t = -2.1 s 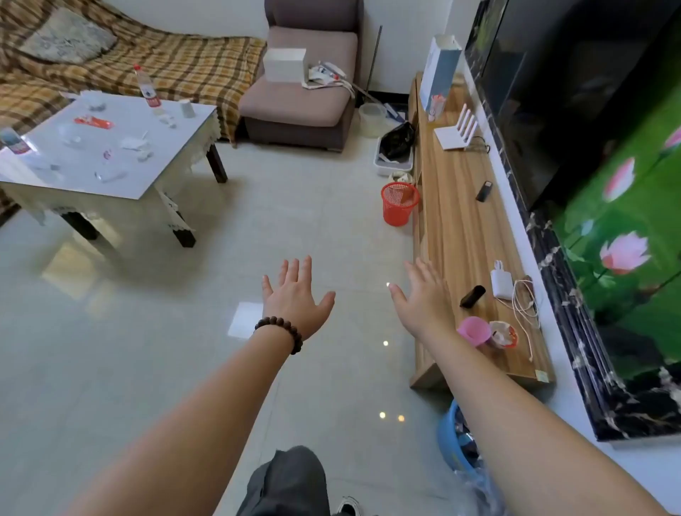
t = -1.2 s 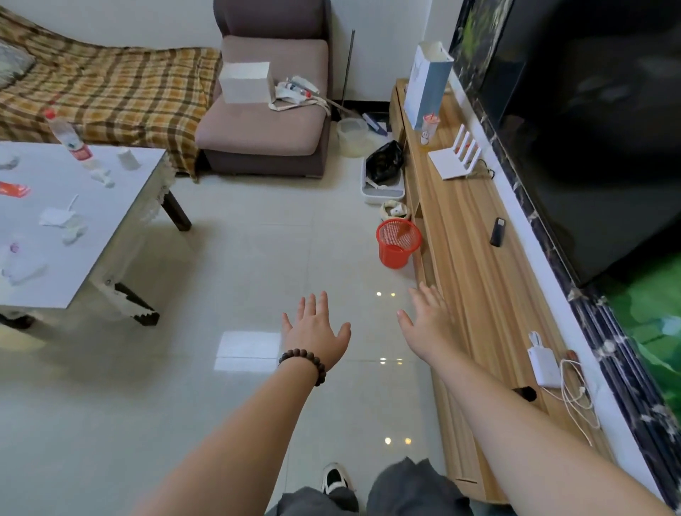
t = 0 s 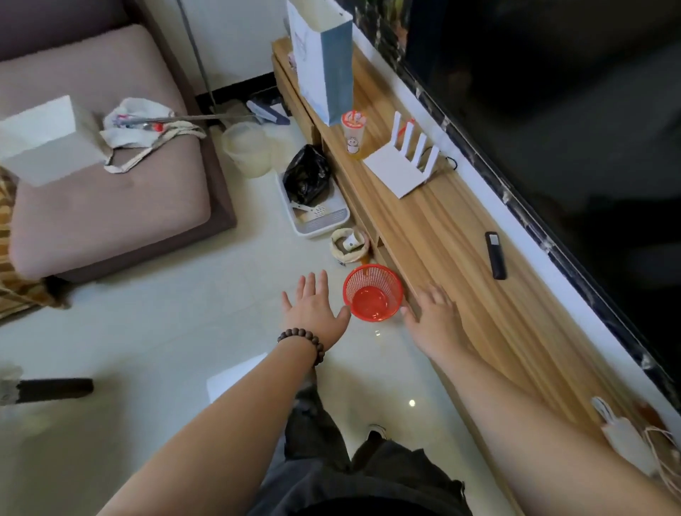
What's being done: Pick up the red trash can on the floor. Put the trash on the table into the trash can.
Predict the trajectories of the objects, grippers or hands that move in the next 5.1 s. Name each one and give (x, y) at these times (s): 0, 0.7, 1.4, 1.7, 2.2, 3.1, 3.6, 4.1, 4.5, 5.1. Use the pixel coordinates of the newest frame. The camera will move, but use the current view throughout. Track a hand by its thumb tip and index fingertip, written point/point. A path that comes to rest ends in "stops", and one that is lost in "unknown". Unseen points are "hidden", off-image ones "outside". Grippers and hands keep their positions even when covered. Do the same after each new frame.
red plastic mesh trash can: (372, 293) (372, 293) (372, 293) (372, 295) (356, 273) (273, 205) (129, 303) outside outside outside
left hand: (348, 301)/(321, 267) (340, 232)/(336, 207) (357, 283)/(352, 264) (357, 290)/(353, 270) (333, 257)/(331, 243) (211, 214)/(203, 184) (57, 364)/(13, 350) outside outside outside
right hand: (406, 305)/(417, 284) (382, 266)/(401, 257) (385, 298)/(399, 300) (384, 305)/(400, 300) (384, 278)/(389, 270) (319, 197)/(319, 171) (171, 255)/(152, 232) outside outside outside

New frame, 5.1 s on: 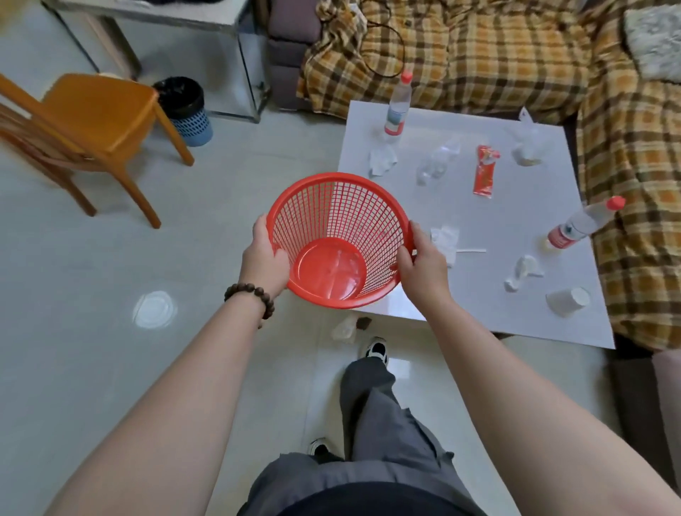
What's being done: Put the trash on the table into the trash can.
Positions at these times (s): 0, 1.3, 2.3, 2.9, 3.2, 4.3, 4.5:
red plastic mesh trash can: (338, 240) (286, 188) (349, 168) (391, 190) (386, 207) (404, 208) (380, 212)
clear plastic packet with purple label: hidden (370, 147) (347, 179) (392, 201) (388, 220) (388, 222) (369, 229)
flat white tissue: (445, 244) (445, 244) (445, 244) (445, 244) (442, 240) (405, 212) (390, 219)
left hand: (274, 248)/(269, 211) (243, 188)/(230, 175) (303, 161)/(298, 151) (358, 190)/(348, 177) (357, 210)/(347, 197) (365, 212)/(351, 201) (344, 220)/(329, 207)
right hand: (401, 243)/(397, 221) (368, 180)/(383, 159) (383, 181)/(402, 154) (446, 245)/(453, 226) (439, 253)/(434, 235) (398, 213)/(388, 196) (431, 184)/(429, 170)

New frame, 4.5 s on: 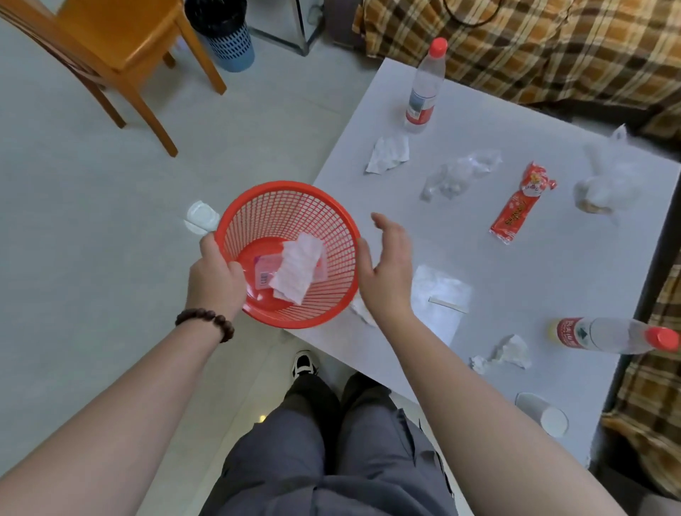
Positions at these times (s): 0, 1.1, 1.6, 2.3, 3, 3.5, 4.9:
red plastic mesh trash can: (287, 254) (302, 255) (360, 255) (369, 248) (386, 259) (366, 339) (472, 379)
clear plastic packet with purple label: (270, 271) (319, 266) (328, 258) (387, 257) (405, 267) (381, 342) (496, 384)
flat white tissue: (297, 268) (299, 264) (347, 270) (368, 249) (379, 261) (353, 346) (470, 387)
small crumpled white tissue: (362, 310) (375, 255) (355, 244) (328, 246) (337, 257) (317, 329) (412, 377)
thin white stick: (448, 305) (448, 305) (448, 305) (439, 302) (427, 244) hidden hidden
white paper cup: (542, 414) (542, 414) (542, 414) (542, 414) (542, 414) (542, 414) (580, 376)
left hand: (224, 259)/(217, 233) (246, 251)/(243, 227) (303, 239)/(300, 217) (320, 238)/(320, 214) (331, 248)/(326, 219) (289, 340)/(283, 305) (421, 396)/(409, 367)
right hand: (362, 239)/(372, 216) (386, 259)/(379, 252) (361, 245)/(362, 223) (445, 313)/(446, 305) (437, 254)/(437, 256) (355, 347)/(370, 309) (602, 408)/(615, 384)

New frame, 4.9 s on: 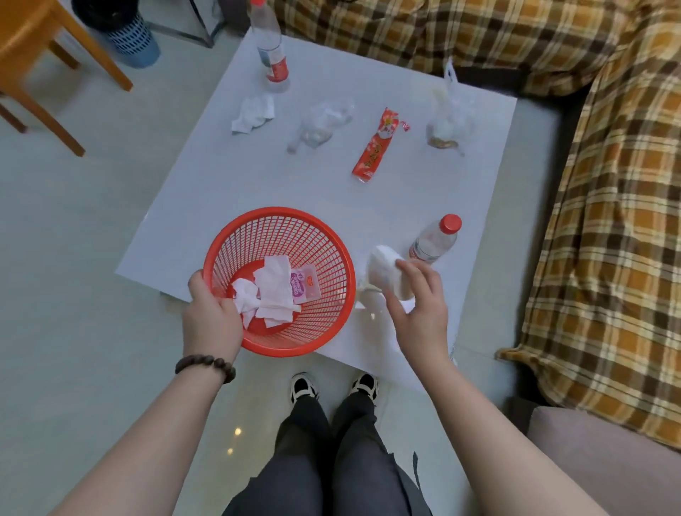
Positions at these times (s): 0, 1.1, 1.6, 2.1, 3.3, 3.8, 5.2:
red plastic mesh trash can: (279, 281) (235, 298) (243, 295) (261, 270) (340, 281) (335, 312) (449, 200)
clear plastic packet with purple label: (303, 284) (261, 294) (268, 291) (284, 269) (368, 276) (361, 309) (473, 193)
flat white tissue: (276, 288) (226, 286) (236, 283) (245, 252) hidden hidden hidden
small crumpled white tissue: (246, 299) (198, 319) (209, 314) (208, 282) hidden hidden hidden
white paper cup: (389, 271) (227, 307) (239, 307) (249, 282) (335, 302) (327, 340) (427, 223)
twisted crumpled white tissue: (367, 298) (367, 298) (344, 287) (280, 228) (327, 276) (313, 324) (438, 193)
clear plastic bottle with red cap: (434, 240) (434, 240) (434, 240) (434, 240) (434, 240) (443, 171) (455, 244)
left hand: (217, 296)/(207, 273) (175, 327)/(156, 306) (184, 321)/(170, 303) (193, 280)/(180, 257) (290, 318)/(268, 303) (282, 372)/(252, 358) (392, 243)/(370, 232)
right hand: (387, 286)/(396, 263) (345, 294)/(348, 266) (361, 290)/(359, 289) (306, 243)/(301, 232) (439, 248)/(429, 210) (501, 155)/(506, 122) (521, 176)/(503, 132)

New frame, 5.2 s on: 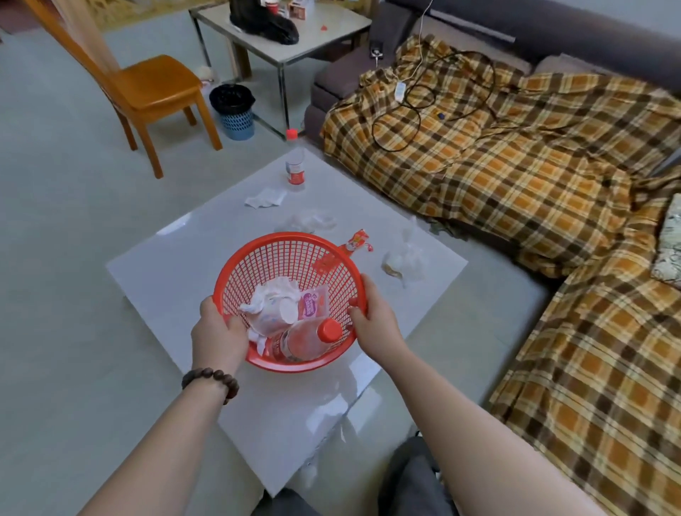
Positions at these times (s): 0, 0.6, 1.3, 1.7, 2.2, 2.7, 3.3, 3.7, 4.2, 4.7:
red plastic mesh trash can: (291, 301) (401, 242) (378, 189) (364, 199) (439, 220) (481, 256) (502, 261) (499, 231) (478, 219) (440, 230)
clear plastic packet with purple label: (312, 304) (421, 239) (389, 181) (364, 188) (425, 212) (462, 249) (485, 258) (492, 227) hidden hidden
white paper cup: (279, 313) (400, 254) (380, 198) (371, 207) (449, 222) (486, 254) (508, 260) (511, 233) hidden hidden
twisted crumpled white tissue: (275, 291) (392, 237) (369, 190) (356, 203) (447, 228) (485, 262) (508, 271) (511, 242) hidden hidden
clear plastic bottle with red cap: (303, 340) (416, 272) (397, 207) (378, 209) (433, 222) (465, 249) (485, 254) (485, 227) (470, 219) (428, 226)
translucent plastic bag with scraps: (405, 256) (405, 256) (405, 256) (405, 256) (405, 256) (405, 256) (425, 247) (486, 214) (473, 217) (434, 233)
left hand: (228, 312)/(224, 299) (361, 259)/(350, 253) (361, 214)/(348, 216) (376, 229)/(362, 235) (489, 231)/(488, 244) (528, 255)/(532, 268) (547, 260)/(552, 272) (545, 237)/(549, 255) (524, 226)/(525, 243) (481, 220)/(486, 231)
right hand: (355, 307)/(355, 273) (452, 234)/(441, 210) (405, 167)/(390, 154) (368, 169)/(346, 165) (400, 197)/(383, 206) (422, 233)/(402, 245) (407, 238)/(409, 242) (467, 202)/(470, 212) (451, 207)/(444, 222) (358, 225)/(339, 238)

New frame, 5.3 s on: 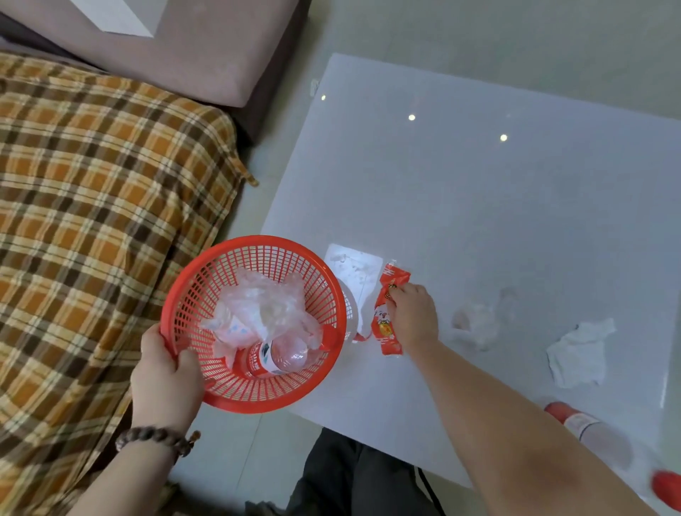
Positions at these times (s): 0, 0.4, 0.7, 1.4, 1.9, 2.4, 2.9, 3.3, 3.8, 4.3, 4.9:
red plastic mesh trash can: (253, 323) (254, 325) (270, 340) (270, 348) (328, 347) (349, 363) (410, 367) (446, 389) (442, 386) (454, 398) (540, 438)
clear plastic bottle with red cap: (282, 354) (272, 364) (276, 396) (295, 394) (353, 385) (377, 402) (435, 423) (502, 448) (462, 436) (476, 449) (529, 492)
translucent plastic bag with scraps: (264, 310) (260, 312) (230, 330) (291, 329) (341, 325) (360, 343) (399, 309) (444, 343) (435, 363) (448, 374) hidden
red snack wrapper: (388, 309) (370, 295) (244, 363) (232, 363) (291, 352) (314, 368) (375, 428) (360, 356) (382, 387) (395, 405) hidden
crumpled clear plastic wrap: (481, 322) (481, 322) (481, 322) (481, 322) (481, 322) (457, 329) (365, 341) (383, 349) (387, 378) (399, 386) hidden
clear plastic bottle with red cap: (612, 449) (612, 449) (612, 449) (612, 449) (612, 449) (612, 449) (612, 449) (612, 449) (612, 449) (679, 426) (499, 382)
left hand: (181, 348)/(179, 335) (170, 352)/(164, 330) (174, 363)/(171, 326) (190, 353)/(189, 323) (254, 349)/(248, 317) (284, 358)/(270, 330) (312, 366)/(309, 320) (331, 381)/(328, 328) (366, 374)/(355, 342) (381, 388)/(367, 356) (448, 403)/(451, 370)
right hand: (391, 298)/(392, 293) (388, 269)/(379, 263) (244, 328)/(238, 318) (307, 384)/(313, 334) (454, 349)/(475, 312) (482, 332)/(470, 323) (385, 382)/(361, 336) (375, 412)/(338, 355) (636, 487)/outside outside (628, 431)/(620, 386)

